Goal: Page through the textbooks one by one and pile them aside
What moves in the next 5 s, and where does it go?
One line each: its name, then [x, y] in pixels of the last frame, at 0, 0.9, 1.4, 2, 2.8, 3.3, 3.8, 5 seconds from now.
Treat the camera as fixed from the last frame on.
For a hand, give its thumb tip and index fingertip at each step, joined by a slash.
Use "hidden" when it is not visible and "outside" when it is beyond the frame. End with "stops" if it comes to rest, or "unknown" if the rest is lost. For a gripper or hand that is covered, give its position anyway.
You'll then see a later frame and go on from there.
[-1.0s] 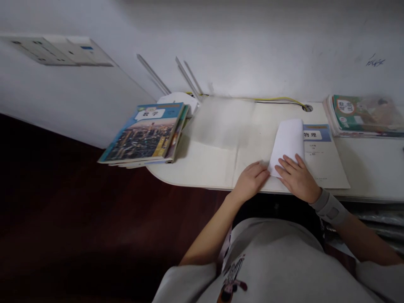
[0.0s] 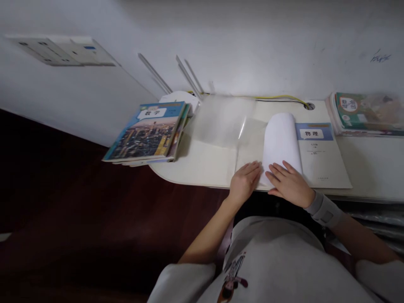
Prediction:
blue physics textbook: [303, 154] [298, 155] [300, 156] [300, 155] [296, 156] stops
clear plastic book cover: [255, 151] [251, 152] [252, 151] [251, 151] [249, 155] [245, 156] [242, 159] [269, 153]
left hand: [260, 173]/[264, 169] [260, 175]/[264, 170] [259, 177]/[265, 170] [279, 189]/[274, 171] [280, 186]/[284, 180] [272, 187]/[274, 182] [281, 186]/[282, 182] [239, 127]/[264, 132]
right hand: [270, 191]/[267, 174] [268, 132]/[269, 117] [270, 137]/[273, 130] [278, 139]/[279, 126] [283, 137]/[283, 124] [281, 140]/[277, 130] [277, 139]/[280, 126] [278, 138]/[283, 126]

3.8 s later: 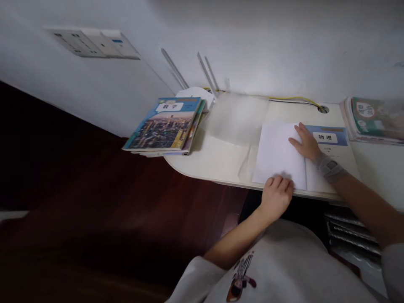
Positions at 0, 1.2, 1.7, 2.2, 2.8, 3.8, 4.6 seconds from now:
blue physics textbook: [306, 158] [307, 157] [329, 156] [325, 160] [315, 170] [305, 163] [302, 161]
clear plastic book cover: [254, 157] [281, 153] [332, 155] [331, 160] [316, 167] [306, 160] [302, 159]
left hand: [292, 186]/[293, 183] [256, 125]/[278, 132] [325, 110]/[322, 99] [327, 123]/[318, 122] [294, 137]/[287, 139] [282, 133]/[281, 126] [306, 152]/[302, 139]

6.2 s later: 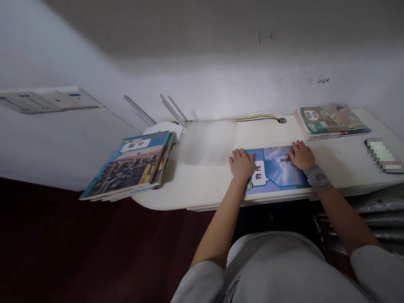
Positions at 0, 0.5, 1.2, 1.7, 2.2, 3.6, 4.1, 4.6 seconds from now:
blue physics textbook: [278, 170] [275, 166] [275, 165] [276, 166] [277, 168] [273, 169] [283, 163] [320, 125]
clear plastic book cover: [278, 168] [275, 165] [275, 165] [276, 166] [277, 168] [273, 169] [283, 163] [320, 125]
left hand: [252, 155]/[243, 150] [249, 148]/[243, 140] [249, 149]/[247, 148] [249, 149]/[244, 153] [276, 157]/[272, 147] [255, 145]/[248, 152] [246, 143]/[249, 147] [287, 119]/[291, 121]
right hand: [289, 151]/[292, 143] [283, 149]/[280, 145] [295, 146]/[295, 145] [296, 141]/[300, 147] unknown

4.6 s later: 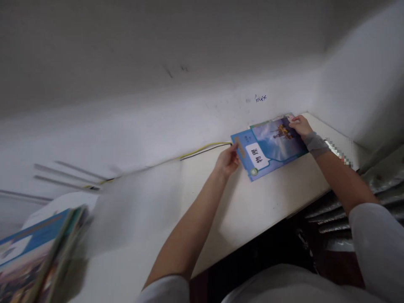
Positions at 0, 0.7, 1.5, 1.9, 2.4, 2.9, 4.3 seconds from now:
blue physics textbook: [270, 146] [272, 131] [272, 135] stops
clear plastic book cover: [270, 146] [272, 131] [272, 135] stops
math textbook with cityscape cover: [22, 261] [22, 261] [22, 261] [22, 261] [22, 261] [22, 261] outside
clear plastic book cover: hidden hidden [132, 212] [208, 192] [205, 207] [216, 201] [216, 201]
left hand: [238, 146]/[242, 146] [258, 139]/[251, 133] [163, 194]/[164, 190] [190, 189]/[200, 191] [141, 242]/[145, 236] [130, 247]/[123, 233] unknown
right hand: [286, 124]/[288, 121] [289, 119]/[291, 118] [250, 192]/[245, 185] [228, 221]/[236, 185] [260, 206]/[244, 201] [257, 219]/[253, 201] [226, 248]/[219, 230]

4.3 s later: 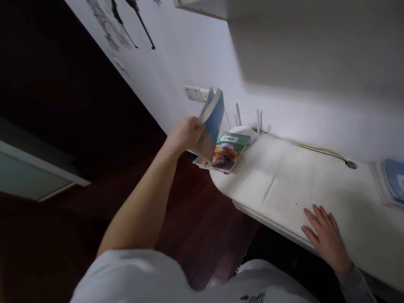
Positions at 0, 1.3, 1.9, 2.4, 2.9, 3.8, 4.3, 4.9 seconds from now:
math textbook with cityscape cover: [210, 126] [274, 187] [274, 185] [281, 185] [285, 190] [287, 192] [286, 189] [283, 192]
clear plastic book cover: [287, 185] [287, 185] [287, 185] [287, 185] [353, 203] [366, 203] [363, 203] [360, 201]
left hand: [205, 128]/[202, 134] [270, 182]/[268, 182] [265, 182]/[266, 175] [313, 217]/[329, 194] [335, 228]/[343, 223] [346, 237]/[355, 233] [347, 201]/[351, 201] [342, 173]/[339, 173]
right hand: [303, 228]/[304, 211] [309, 223]/[307, 207] [305, 226]/[303, 210] [341, 220]/[347, 211] [354, 224]/[351, 214] [362, 223]/[356, 214] [354, 224]/[353, 214] [352, 223]/[351, 214]

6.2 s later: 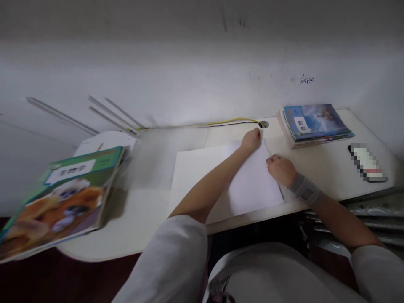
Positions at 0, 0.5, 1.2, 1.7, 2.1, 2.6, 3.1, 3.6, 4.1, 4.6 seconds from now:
math textbook with cityscape cover: [227, 183] [225, 185] [227, 185] [228, 184] [230, 184] [237, 184] [237, 187] [240, 184] [239, 186] [243, 185]
clear plastic book cover: [273, 156] [273, 162] [281, 165] [280, 169] [282, 170] [281, 167] [273, 167] [274, 166] [280, 168] [281, 167]
left hand: [257, 137]/[260, 135] [254, 215]/[258, 197] [259, 206]/[264, 197] [268, 204]/[280, 195] [270, 201]/[287, 192] [279, 206]/[284, 195] [188, 194]/[183, 185] [180, 190]/[186, 184] [191, 204]/[201, 184] [191, 203]/[200, 182]
right hand: [271, 165]/[271, 165] [274, 180]/[272, 176] [285, 205]/[280, 196] [285, 199]/[285, 204] [293, 181]/[291, 171] [289, 187]/[289, 176] [265, 200]/[263, 180] [265, 202]/[263, 182] [244, 208]/[243, 192] [256, 189]/[256, 187]

